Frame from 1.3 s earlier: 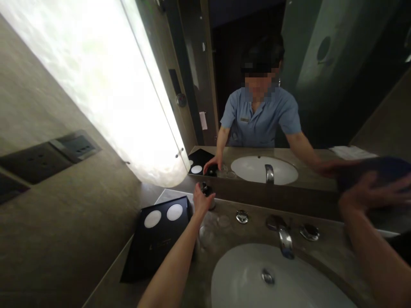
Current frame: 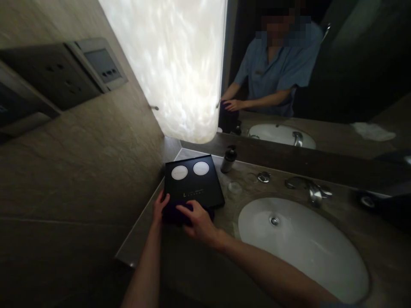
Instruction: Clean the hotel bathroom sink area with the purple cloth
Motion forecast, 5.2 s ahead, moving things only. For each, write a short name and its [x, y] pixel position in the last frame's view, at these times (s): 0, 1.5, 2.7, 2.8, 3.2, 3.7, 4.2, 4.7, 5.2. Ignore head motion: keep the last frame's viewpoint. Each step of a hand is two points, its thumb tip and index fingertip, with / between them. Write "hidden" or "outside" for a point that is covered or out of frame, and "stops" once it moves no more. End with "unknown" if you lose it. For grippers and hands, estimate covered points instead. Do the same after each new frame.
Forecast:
purple cloth: [182, 214] [261, 174] [322, 212] [329, 198] [306, 182] [291, 229] [238, 184] [243, 205] [242, 204]
clear drinking glass: [234, 190] [237, 164] [248, 172] stops
clear drinking glass: [234, 187] [234, 187] hidden hidden hidden [240, 196] [245, 243] [242, 228] [237, 220]
left hand: [170, 192]/[166, 188] [264, 164]/[256, 148] [255, 177]/[251, 163] [255, 177]/[252, 163] [252, 182]/[244, 164] [241, 202]/[243, 187] [244, 260]/[248, 230] [240, 239]/[243, 213] [232, 228]/[246, 203]
right hand: [186, 228]/[178, 208] [245, 177]/[240, 169] [324, 198]/[313, 191] [329, 191]/[319, 183] [292, 170]/[288, 172] [296, 213]/[291, 209] [230, 196]/[226, 177] [239, 210]/[227, 204] [230, 202]/[227, 190]

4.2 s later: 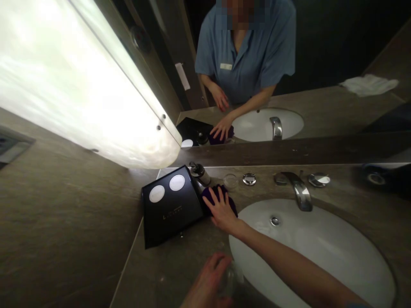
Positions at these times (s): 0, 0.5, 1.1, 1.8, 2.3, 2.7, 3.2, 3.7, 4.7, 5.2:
purple cloth: [219, 200] [229, 222] [227, 223] [276, 245] [314, 216] [299, 288] [292, 215] [332, 296] [317, 241] [322, 183]
clear drinking glass: [230, 278] [221, 264] [213, 256] [219, 197] stops
left hand: outside/[233, 260] [215, 285]/[219, 244] [209, 267]/[217, 236] [223, 202]/[217, 187] [226, 213]/[224, 205] [235, 240]/[238, 235] [239, 242]/[239, 235] stops
right hand: [213, 216]/[204, 196] [225, 230]/[213, 226] [213, 225]/[210, 210] [266, 248]/[266, 228] [295, 215]/[312, 210] [290, 282]/[281, 262] [297, 223]/[282, 213] [346, 276]/[325, 265] [329, 231]/[322, 219] [324, 186]/[319, 175]

